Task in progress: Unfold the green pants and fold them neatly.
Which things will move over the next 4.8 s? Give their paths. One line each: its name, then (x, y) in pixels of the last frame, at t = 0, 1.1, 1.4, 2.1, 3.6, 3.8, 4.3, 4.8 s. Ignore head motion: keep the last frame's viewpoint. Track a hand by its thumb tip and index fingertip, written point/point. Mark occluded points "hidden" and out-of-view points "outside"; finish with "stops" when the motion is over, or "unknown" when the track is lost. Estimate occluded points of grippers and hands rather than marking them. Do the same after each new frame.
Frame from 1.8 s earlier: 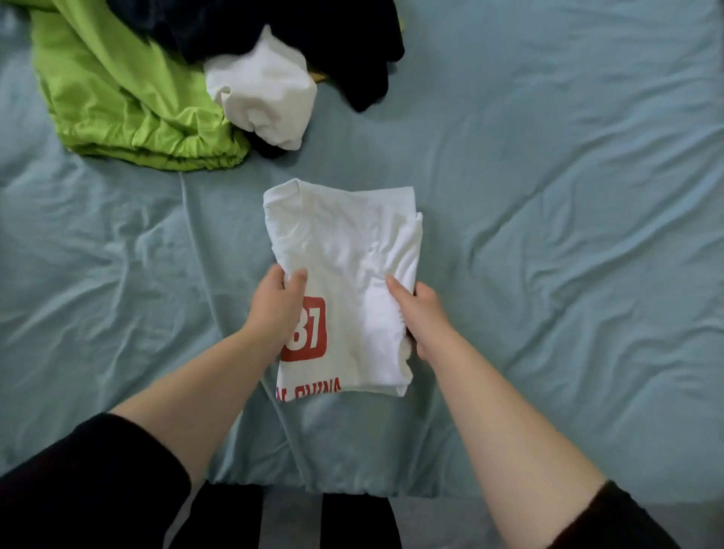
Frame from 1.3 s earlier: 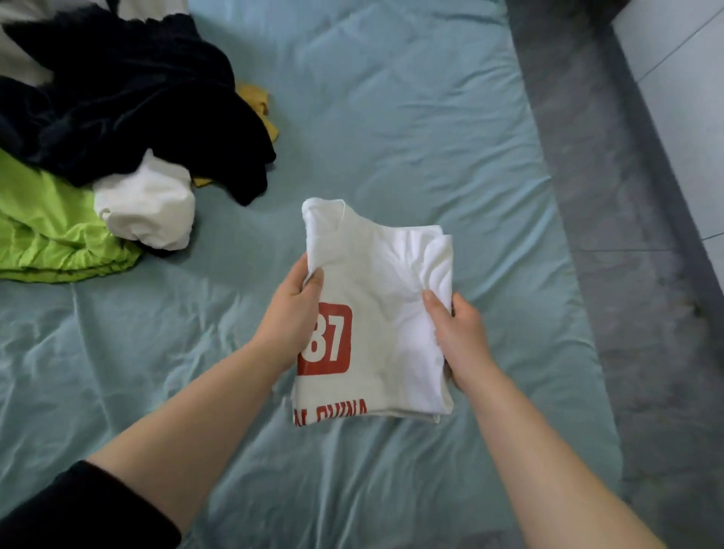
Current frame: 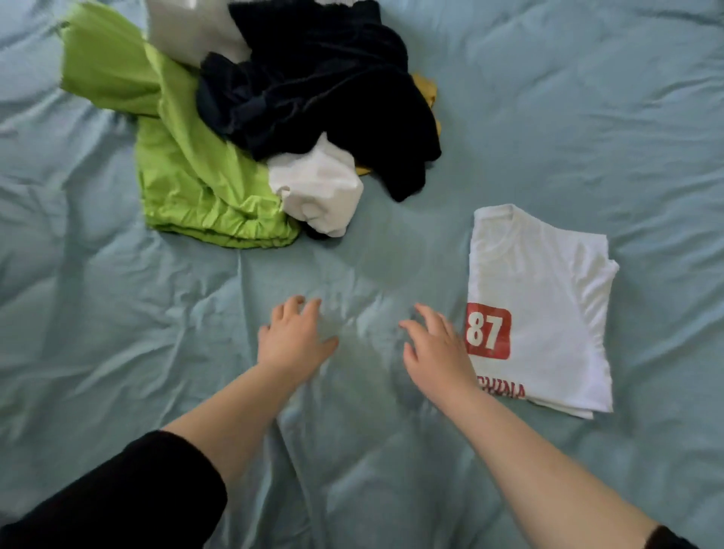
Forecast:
lime green pants with white stripes: (181, 147) (91, 174) (83, 210) outside (155, 471) (140, 471) (84, 351) (85, 267)
left hand: (336, 334)/(315, 295) (146, 308)/(88, 240) (132, 348)/(138, 344) outside/(39, 517) (89, 457)/(87, 478) (41, 425)/(62, 431) outside outside
right hand: (408, 340)/(400, 321) (204, 293)/(196, 281) (216, 361)/(212, 350) outside/(196, 508) (234, 442)/(263, 433) (235, 372)/(240, 383) (133, 204)/(141, 218) (81, 219)/(111, 196)

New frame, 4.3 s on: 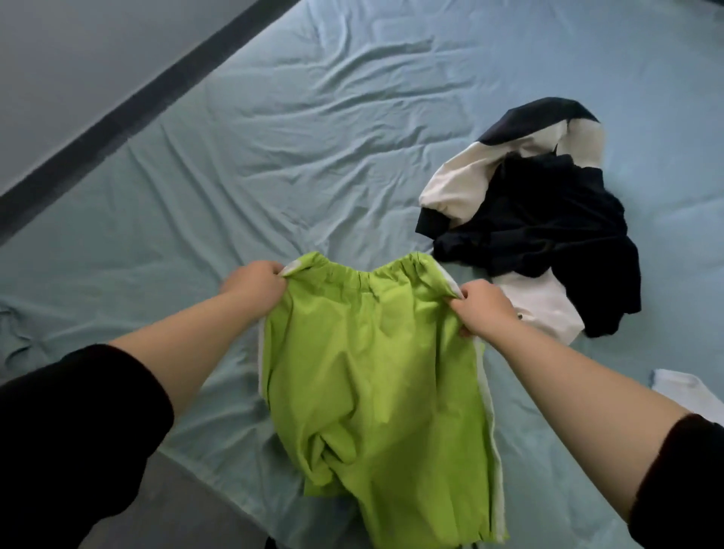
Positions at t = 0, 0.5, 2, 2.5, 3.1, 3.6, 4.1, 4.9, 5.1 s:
lime green pants with white stripes: (382, 402) (386, 329) (407, 394) (407, 393) (414, 389) (404, 387) (401, 374) (420, 383) (421, 388)
left hand: (285, 275)/(286, 280) (307, 301)/(289, 290) (300, 495)/(311, 499) (345, 503)/(348, 496) (351, 509)/(364, 502) outside/(357, 548) outside (497, 516)/(418, 446) (496, 463)/(453, 461)
right hand: (451, 300)/(456, 314) (404, 296)/(415, 278) (412, 521)/(396, 540) (407, 503)/(398, 512) (366, 526)/(354, 522) outside outside (561, 435)/(560, 458) (561, 449)/(554, 458)

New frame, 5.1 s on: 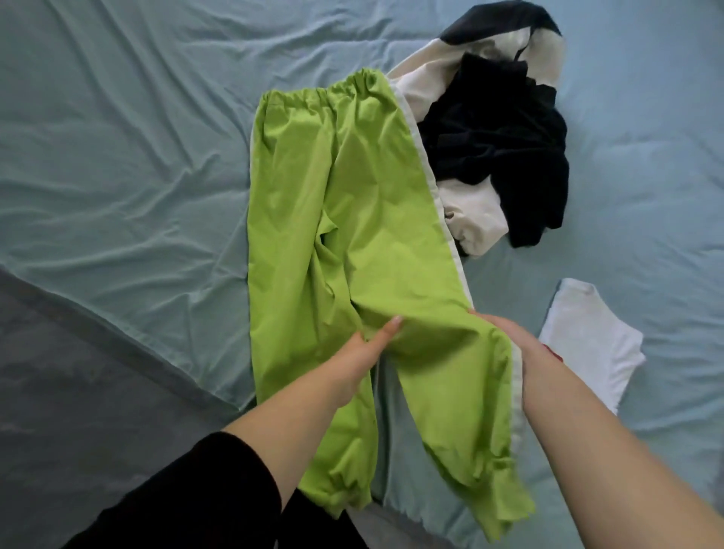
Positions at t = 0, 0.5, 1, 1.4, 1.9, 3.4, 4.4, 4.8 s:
lime green pants with white stripes: (351, 266) (358, 278) (361, 296) (362, 297) (362, 297) (356, 266) (312, 220) (331, 235)
left hand: (403, 316)/(373, 330) (444, 404)/(431, 398) (433, 455)/(429, 468) (412, 478)/(386, 399) (358, 416)/(361, 358) (242, 122)/(256, 139) (229, 74)/(229, 66) (244, 84)/(233, 69)
right hand: (463, 315)/(457, 325) (488, 366)/(458, 378) (504, 441)/(507, 422) (428, 450)/(431, 408) (375, 381)/(384, 353) (276, 278)/(291, 240) (334, 223)/(331, 226) (357, 233)/(359, 242)

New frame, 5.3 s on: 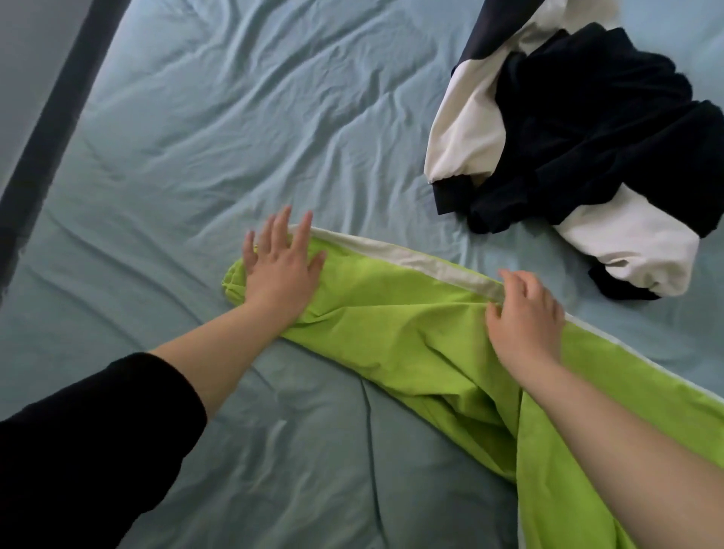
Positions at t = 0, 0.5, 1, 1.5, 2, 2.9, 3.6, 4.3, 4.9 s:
lime green pants with white stripes: (475, 362) (485, 356) (473, 359) (496, 372) (557, 389) (523, 378) (525, 378) (492, 380) (495, 382)
left hand: (324, 250)/(307, 210) (359, 334)/(335, 262) (497, 487)/(487, 409) (560, 445)/(543, 386) (614, 488)/(615, 416) (616, 494)/(635, 435) (418, 413)/(416, 368) (397, 375)/(395, 370) (432, 407)/(426, 361)
right hand: (492, 303)/(502, 274) (459, 379)/(480, 339) (538, 498)/(557, 481) outside outside (697, 484)/(701, 437) (507, 426)/(508, 399) (418, 459)/(423, 439) (464, 435)/(457, 404)

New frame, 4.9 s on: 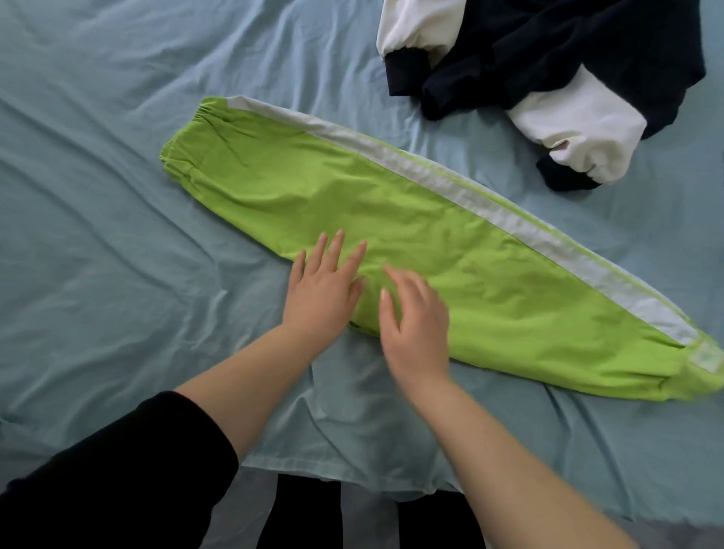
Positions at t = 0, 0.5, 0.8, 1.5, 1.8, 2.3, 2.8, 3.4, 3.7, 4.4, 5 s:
lime green pants with white stripes: (424, 249) (424, 249) (424, 249) (534, 278) (489, 253) (390, 223) (373, 223) (373, 223) (370, 221) (426, 239) (443, 263)
left hand: (365, 276)/(363, 236) (444, 322)/(427, 250) (473, 338)/(449, 271) (720, 365)/(665, 319) (618, 314)/(593, 298) (432, 254)/(411, 234) (461, 276)/(462, 222) (274, 205)/(202, 157) (251, 187)/(241, 183) (420, 273)/(454, 216) (463, 291)/(457, 250)
right hand: (384, 290)/(385, 268) (458, 327)/(471, 287) (623, 352)/(628, 320) (688, 355)/(688, 349) (599, 373)/(595, 325) (526, 296)/(529, 265) (464, 278)/(493, 241) (358, 234)/(395, 200) (353, 235)/(393, 198) (460, 276)/(465, 260) (525, 285)/(550, 263)

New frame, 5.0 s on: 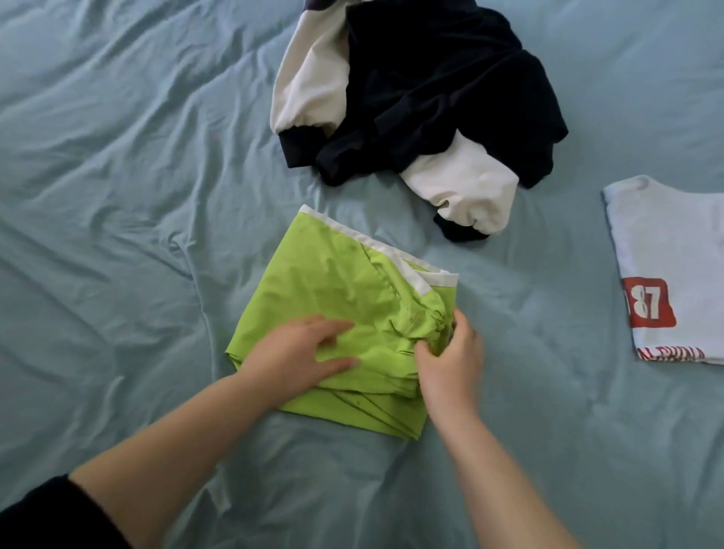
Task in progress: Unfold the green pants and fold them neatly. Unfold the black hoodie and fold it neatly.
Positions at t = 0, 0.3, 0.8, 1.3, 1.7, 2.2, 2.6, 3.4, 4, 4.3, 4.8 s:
lime green pants with white stripes: (351, 323) (353, 327) (353, 327) (347, 329) (215, 341) (161, 338) (151, 333) stops
black hoodie: (441, 88) (441, 88) (441, 88) (441, 88) (441, 88) (441, 88) (441, 88) (441, 88) (437, 99) (438, 112) (460, 135)
left hand: (357, 355)/(355, 312) (348, 300)/(337, 252) (297, 391)/(259, 323) (341, 354)/(336, 355) (136, 319)/(132, 309) (77, 347)/(41, 329) (104, 344)/(30, 304) (412, 245)/(316, 244) (413, 252)/(316, 240) (382, 274)/(367, 265) (454, 358)/(476, 337)
right hand: (425, 340)/(448, 314) (375, 316)/(387, 277) (384, 376)/(396, 320) (364, 288)/(379, 274) (268, 335)/(265, 325) (209, 364)/(211, 365) (227, 358)/(230, 371) (427, 140)/(437, 79) (426, 210)/(437, 225) (409, 345)/(421, 357) (519, 389)/(501, 388)

